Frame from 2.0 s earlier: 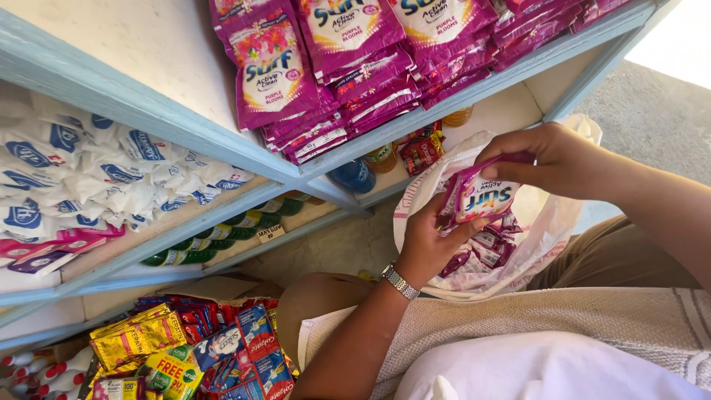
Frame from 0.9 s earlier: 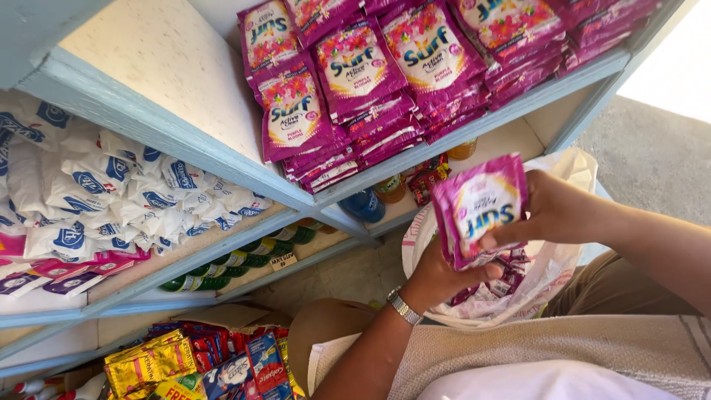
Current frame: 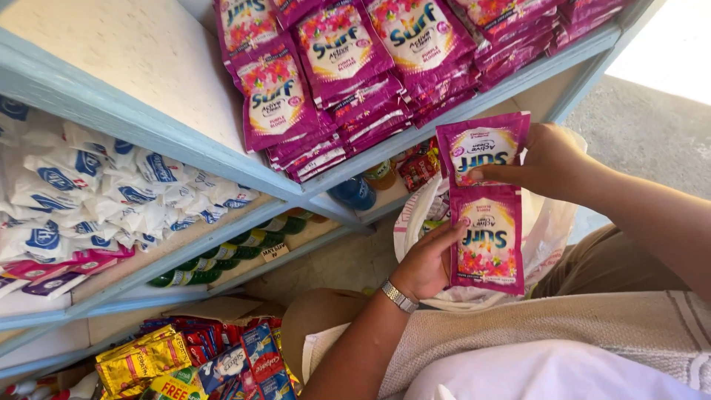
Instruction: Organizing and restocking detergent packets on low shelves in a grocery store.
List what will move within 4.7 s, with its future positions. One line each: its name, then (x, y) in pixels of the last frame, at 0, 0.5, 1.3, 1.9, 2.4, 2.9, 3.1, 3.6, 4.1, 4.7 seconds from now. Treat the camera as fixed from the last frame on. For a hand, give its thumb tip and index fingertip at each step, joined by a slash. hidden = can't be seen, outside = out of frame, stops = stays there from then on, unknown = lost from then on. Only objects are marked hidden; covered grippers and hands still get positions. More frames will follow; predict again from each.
purple Surf detergent sachet strip: (485, 200) (463, 217) (427, 211) (433, 202) (434, 201) (440, 203) (443, 211) (458, 200) (439, 196) (443, 190)
left hand: (458, 223)/(481, 218) (414, 198)/(452, 192) (394, 192)/(419, 185) (436, 216)/(427, 195) (438, 215)/(430, 190) (439, 218)/(432, 204) (440, 220)/(434, 209) (464, 240)/(435, 192) (430, 213)/(410, 183) (415, 204)/(407, 188)
right hand: (480, 181)/(493, 164) (475, 209)/(448, 193) (462, 243)/(438, 232) (469, 175)/(460, 176) (468, 185)/(463, 181) (470, 189)/(476, 170) (468, 206)/(448, 168) (472, 182)/(476, 185) (461, 183)/(458, 176) (471, 169)/(455, 176)

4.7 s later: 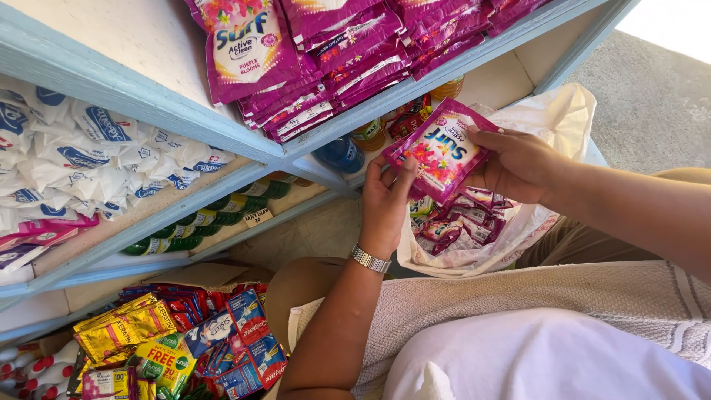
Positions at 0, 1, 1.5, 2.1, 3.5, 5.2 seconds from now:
purple Surf detergent sachet strip: (441, 151) (428, 166) (432, 158) (461, 186) outside outside
left hand: (411, 166)/(402, 150) (417, 182)/(395, 132) (408, 180)/(385, 139) (457, 198)/(455, 174) outside outside
right hand: (472, 128)/(454, 137) (451, 177)/(433, 161) (460, 139)/(443, 130) (460, 145)/(450, 130) outside outside

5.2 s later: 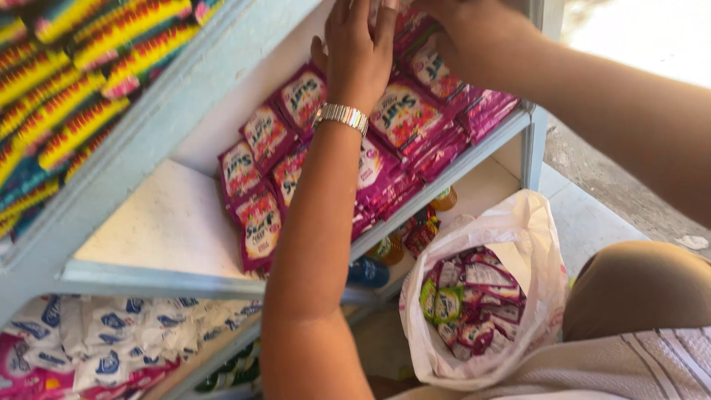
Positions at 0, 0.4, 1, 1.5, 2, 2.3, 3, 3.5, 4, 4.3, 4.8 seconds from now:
purple Surf detergent sachet strip: hidden hidden hidden hidden hidden hidden (435, 277) (423, 268) (435, 272) (425, 255) (433, 254)
white plastic bag of sachets: (483, 294) (483, 294) (443, 293) (429, 297) (421, 297) (423, 295) (445, 307) stops
left hand: (394, 12)/outside (414, 257)/(404, 229) (402, 289)/(402, 275) (396, 282)/(396, 269) (396, 281)/(396, 268) (400, 279)/(402, 267) (452, 305)/(400, 255) (425, 281)/(404, 249) (404, 276)/(410, 258) (396, 271)/(408, 254) (426, 288)/(427, 280)

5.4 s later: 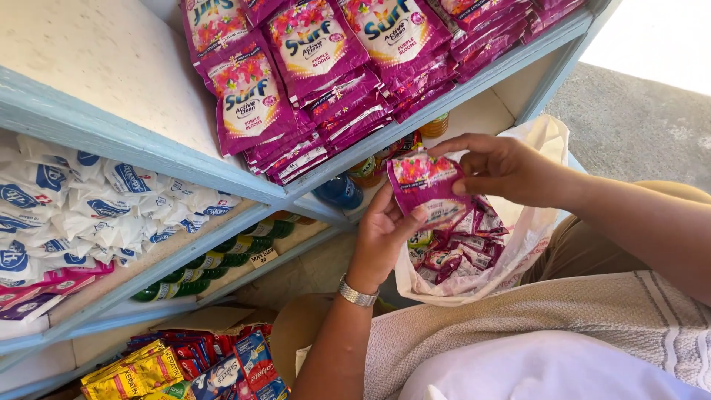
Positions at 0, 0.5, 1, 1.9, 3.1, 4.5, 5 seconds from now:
purple Surf detergent sachet strip: (429, 189) (439, 187) (435, 189) (470, 191) (431, 194) (433, 208) (421, 192)
left hand: (418, 211)/(406, 172) (428, 209)/(412, 176) (423, 205)/(418, 196) (475, 237)/(471, 224) (384, 183)/(425, 175) (418, 204)/(427, 197) (380, 184)/(398, 173)
right hand: (458, 189)/(430, 153) (468, 182)/(446, 159) (465, 183)/(446, 163) (470, 166)/(466, 161) (465, 228)/(443, 226) (449, 206)/(431, 145) (443, 193)/(431, 151)

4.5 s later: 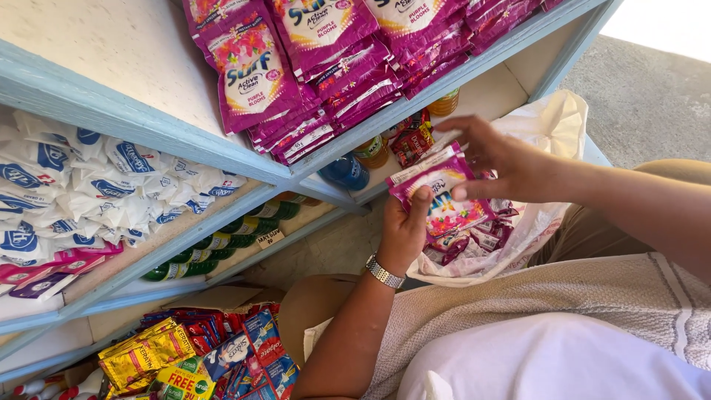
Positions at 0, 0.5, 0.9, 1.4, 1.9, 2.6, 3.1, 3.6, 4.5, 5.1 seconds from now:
purple Surf detergent sachet strip: (440, 198) (427, 181) (430, 181) (430, 173) (421, 172) (411, 170) (439, 174) (461, 140) outside outside
left hand: (424, 193)/(434, 185) (384, 172)/(403, 161) (424, 199)/(421, 174) (435, 197)/(426, 168) (429, 192)/(416, 164) (424, 186)/(409, 163) (403, 183)/(409, 169) (415, 174)/(409, 145) outside outside
right hand: (456, 196)/(438, 132) (450, 182)/(438, 138) (449, 197)/(430, 162) (457, 164)/(450, 142) (454, 165)/(448, 158) (460, 154)/(455, 165) (468, 162)/(463, 157) (499, 112)/(486, 106) outside outside

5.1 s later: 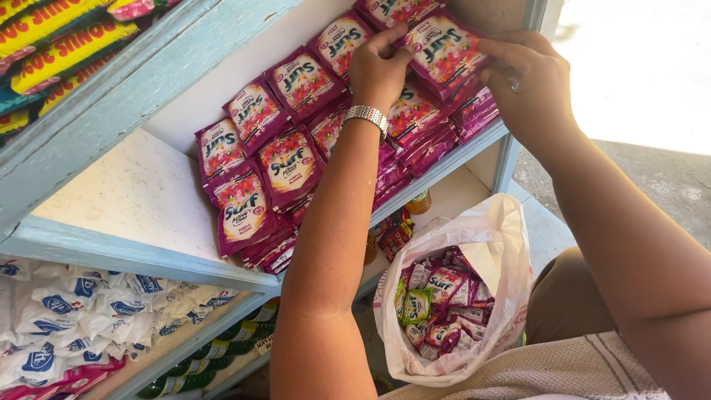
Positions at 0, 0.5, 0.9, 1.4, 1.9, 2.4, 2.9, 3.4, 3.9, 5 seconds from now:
purple Surf detergent sachet strip: (444, 50) (453, 50) (462, 47) (455, 66) hidden hidden hidden hidden hidden hidden
purple Surf detergent sachet strip: (446, 286) (446, 286) (446, 286) (446, 286) (446, 286) (446, 286) (446, 286) (420, 248) (392, 257) (386, 259)
white plastic bag of sachets: (453, 298) (453, 298) (453, 298) (453, 298) (441, 280) (442, 263) (435, 256) (437, 261) (439, 262) (445, 267)
left hand: (410, 47)/(405, 26) (459, 56)/(442, 17) (465, 59)/(447, 17) (465, 145)/(446, 98) (392, 260)/(395, 248) (397, 253)/(404, 244) (392, 251)/(399, 240) (391, 253)/(396, 241) (381, 256)/(391, 239) (403, 265)/(402, 246)
right hand: (487, 75)/(480, 50) (484, 80)/(484, 59) (491, 83)/(488, 59) (492, 74)/(497, 58) (411, 256)/(396, 246) (434, 277)/(428, 271) (448, 286)/(426, 276) (449, 273)/(423, 264) (482, 300)/(417, 267) (478, 285)/(449, 251)

